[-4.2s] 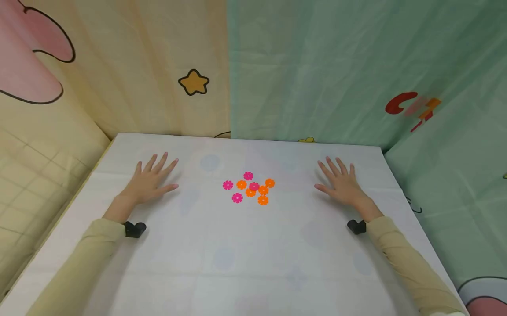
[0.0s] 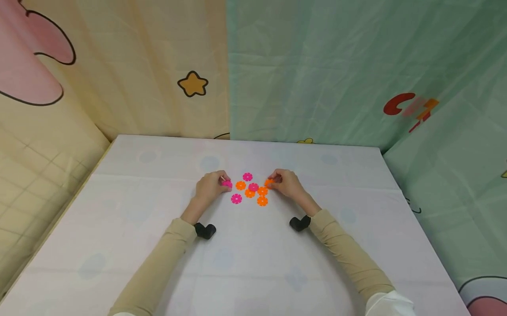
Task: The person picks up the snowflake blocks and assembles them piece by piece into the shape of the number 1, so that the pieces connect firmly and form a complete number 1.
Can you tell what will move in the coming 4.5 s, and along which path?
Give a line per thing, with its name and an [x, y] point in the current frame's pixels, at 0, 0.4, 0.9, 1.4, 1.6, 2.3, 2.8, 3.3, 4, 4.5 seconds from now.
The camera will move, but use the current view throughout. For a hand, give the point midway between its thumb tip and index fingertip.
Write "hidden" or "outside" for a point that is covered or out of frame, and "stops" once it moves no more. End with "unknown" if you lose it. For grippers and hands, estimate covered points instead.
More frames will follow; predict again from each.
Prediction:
pink snowflake block: [227, 184] [228, 184] [233, 179] [241, 174] [243, 176] [248, 173] [249, 173] [250, 173] [247, 174] [243, 179]
orange snowflake block: [269, 183] [269, 182] [266, 175] [259, 169] [256, 170] [255, 170] [255, 171] [257, 172] [254, 173] [250, 175]
left hand: [228, 186] [228, 184] [229, 178] [237, 173] [239, 174] [243, 171] [244, 171] [245, 172] [246, 174] [245, 178]
right hand: [267, 184] [267, 182] [265, 174] [260, 168] [256, 169] [256, 170] [256, 172] stops

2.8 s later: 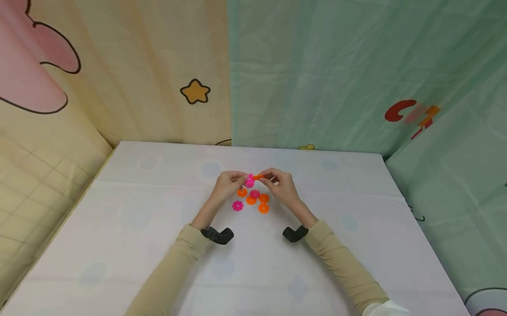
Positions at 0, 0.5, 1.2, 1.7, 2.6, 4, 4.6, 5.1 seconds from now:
pink snowflake block: [250, 179] [252, 179] [249, 181] [244, 185] [232, 189] [233, 193] [239, 194] hidden
orange snowflake block: [257, 177] [258, 178] [255, 179] [251, 181] [237, 178] [237, 182] [245, 183] [249, 186]
pink snowflake block: [255, 194] [255, 194] [255, 194] [255, 194] [255, 194] [258, 186] [259, 178] [257, 179]
left hand: [246, 177] [247, 178] [247, 180] [247, 184] [234, 182] [235, 186] [242, 187] [246, 190]
right hand: [257, 179] [257, 181] [257, 178] [254, 180] [252, 192] [256, 184] [259, 175] [256, 174]

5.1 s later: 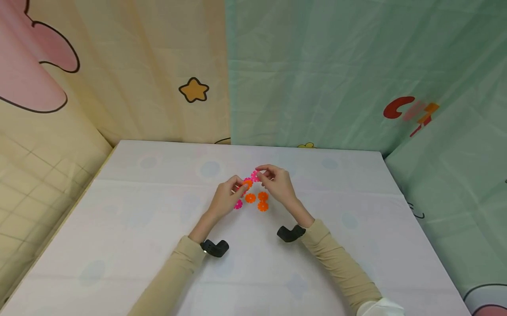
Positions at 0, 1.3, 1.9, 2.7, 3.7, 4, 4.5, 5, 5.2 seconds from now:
pink snowflake block: hidden [237, 187] [236, 185] [236, 189] [225, 188] stops
orange snowflake block: [248, 183] [248, 181] [245, 180] [244, 183] [232, 182] stops
pink snowflake block: [255, 176] [252, 176] [250, 177] [251, 179] [239, 176] stops
left hand: [245, 188] [244, 184] [243, 182] [246, 183] [236, 180] stops
right hand: [255, 172] [251, 172] [250, 171] [254, 174] [260, 199] [260, 205] stops

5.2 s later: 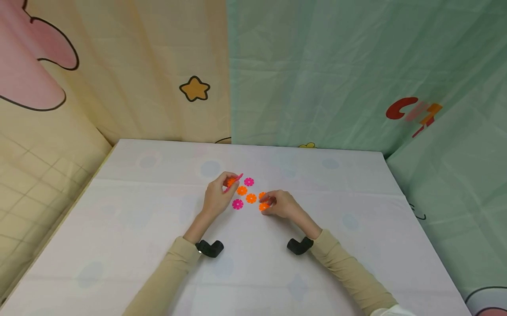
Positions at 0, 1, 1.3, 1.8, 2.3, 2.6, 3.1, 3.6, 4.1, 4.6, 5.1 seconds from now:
orange snowflake block: [231, 183] [233, 186] [237, 187] [239, 188] [242, 189] [242, 189] [243, 190] [241, 189] [239, 189] [241, 190] [237, 192]
pink snowflake block: [239, 177] [242, 181] [245, 184] [248, 182] [253, 182] [252, 182] [252, 182] [250, 182] [248, 183] [249, 185] [244, 188]
orange snowflake block: [264, 206] [268, 196] [266, 185] [262, 178] [260, 178] [259, 180] [258, 182] [257, 182] [257, 181] [258, 182] [252, 184]
left hand: [236, 180] [241, 184] [245, 185] [249, 186] [250, 187] [250, 187] [250, 187] [248, 187] [248, 187] [251, 187] [246, 188]
right hand: [259, 208] [264, 195] [262, 183] [259, 173] [257, 173] [256, 175] stops

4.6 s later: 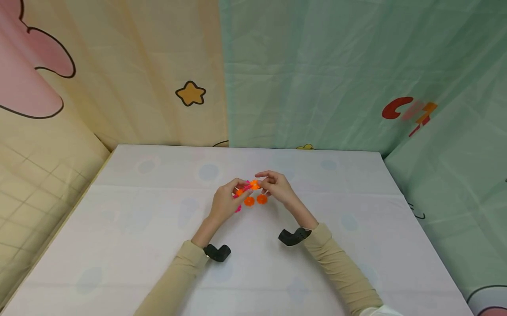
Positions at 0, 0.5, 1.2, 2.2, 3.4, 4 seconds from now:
orange snowflake block: [238, 193] [234, 195] [225, 195] hidden hidden hidden
pink snowflake block: [246, 187] [241, 190] [232, 188] [229, 187] stops
orange snowflake block: [254, 184] [249, 187] [239, 183] [236, 182] stops
left hand: [248, 189] [243, 190] [234, 188] stops
right hand: [256, 180] [253, 181] [259, 196] [259, 201] stops

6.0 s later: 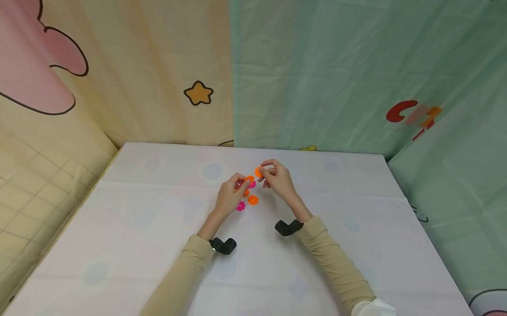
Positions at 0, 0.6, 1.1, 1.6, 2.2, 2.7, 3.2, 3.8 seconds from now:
pink snowflake block: [238, 185] hidden hidden hidden [238, 187] [238, 191] [228, 189] hidden
orange snowflake block: [250, 179] [252, 179] [252, 178] [250, 179] [246, 181] [245, 185] [235, 182] [231, 182]
orange snowflake block: [259, 172] [258, 175] [257, 176] [256, 176] [254, 179] [252, 181] [243, 177] [238, 176]
left hand: [248, 183] [250, 184] [250, 183] [249, 183] [246, 183] [247, 185] [236, 182] [234, 181]
right hand: [258, 167] [256, 170] [256, 171] [254, 171] [255, 174] [253, 176] [252, 182] [251, 194]

